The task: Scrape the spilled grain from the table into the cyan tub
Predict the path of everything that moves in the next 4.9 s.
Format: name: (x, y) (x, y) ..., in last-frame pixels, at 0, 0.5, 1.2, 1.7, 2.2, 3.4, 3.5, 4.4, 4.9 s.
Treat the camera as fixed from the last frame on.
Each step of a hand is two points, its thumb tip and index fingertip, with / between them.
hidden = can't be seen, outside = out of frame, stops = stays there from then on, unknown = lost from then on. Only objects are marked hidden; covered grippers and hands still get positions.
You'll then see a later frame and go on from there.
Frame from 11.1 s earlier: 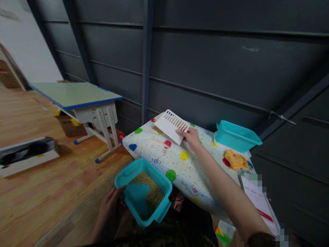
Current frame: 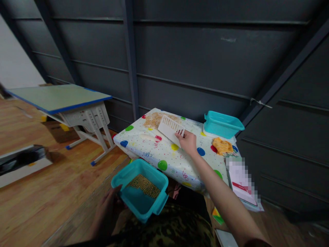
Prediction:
cyan tub with beans: (140, 189) (140, 185) (142, 181) (141, 184) (140, 184) (139, 185) stops
white slotted plastic scraper: (171, 130) (173, 130) (161, 131) (161, 132) (167, 128) (154, 130) (153, 132) (146, 131) (164, 133)
white rice grains: (150, 137) (150, 137) (148, 136) (148, 137) (148, 139) (147, 137) (146, 138) (143, 139) (141, 138)
left hand: (125, 183)/(118, 196) (123, 181)/(120, 189) (126, 180)/(127, 181) (124, 180)/(126, 183) (122, 181)/(124, 184) (121, 181)/(121, 187) stops
right hand: (177, 133)/(178, 138) (178, 133)/(179, 137) (166, 136)/(170, 142) (167, 136)/(168, 142) (173, 133)/(177, 138) (161, 136)/(163, 141) (161, 136)/(162, 142) (153, 138)/(154, 143) (172, 135)/(174, 135)

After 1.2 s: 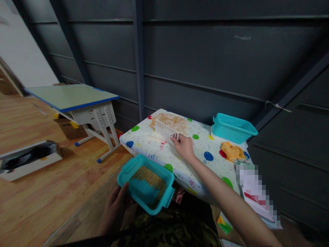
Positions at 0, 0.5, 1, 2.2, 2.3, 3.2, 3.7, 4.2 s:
white slotted plastic scraper: (167, 132) (167, 133) (174, 130) (160, 132) (158, 134) (152, 133) (170, 135) (159, 135)
white rice grains: (154, 137) (154, 139) (153, 140) (152, 138) (152, 139) (149, 141) (147, 140) hidden
left hand: (130, 182)/(131, 183) (129, 183)/(131, 185) (127, 183)/(128, 186) (126, 184)/(125, 189) (125, 183)/(126, 189) (125, 184)/(124, 191) (126, 184)/(126, 190) (122, 183)/(124, 191)
right hand: (172, 138)/(176, 145) (173, 138)/(174, 144) (180, 135)/(183, 141) (167, 138)/(168, 144) (166, 138)/(167, 144) (159, 140)/(159, 145) (178, 138)/(181, 137) (165, 135)/(165, 133)

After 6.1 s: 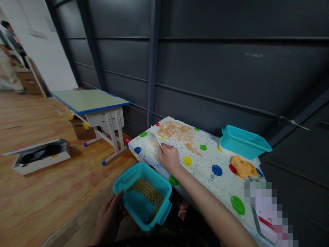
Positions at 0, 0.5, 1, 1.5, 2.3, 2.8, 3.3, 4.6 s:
cyan tub with beans: (143, 196) (143, 195) (143, 195) (143, 196) (144, 197) (150, 202) (164, 210) hidden
white slotted plastic scraper: (156, 137) (156, 140) (155, 138) (162, 135) (202, 137) (196, 141) (193, 143) (186, 144)
left hand: (125, 190)/(124, 197) (124, 190)/(124, 197) (124, 189)/(121, 201) (125, 190)/(122, 201) (130, 191)/(129, 192) (137, 196)/(134, 200) (150, 200)/(145, 211) unknown
right hand: (160, 148)/(158, 149) (162, 145)/(161, 150) (161, 140)/(160, 141) (166, 141)/(166, 145) (208, 140)/(208, 144) (203, 146)/(205, 151) (201, 146)/(207, 152) (195, 147)/(200, 154)

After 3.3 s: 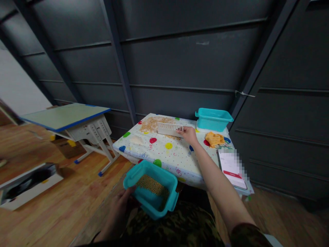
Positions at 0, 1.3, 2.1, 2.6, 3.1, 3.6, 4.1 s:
white slotted plastic scraper: (170, 130) (164, 132) (164, 132) (166, 131) (165, 132) (166, 132) (164, 134)
right hand: (177, 130)/(182, 135) (172, 133)/(177, 137) stops

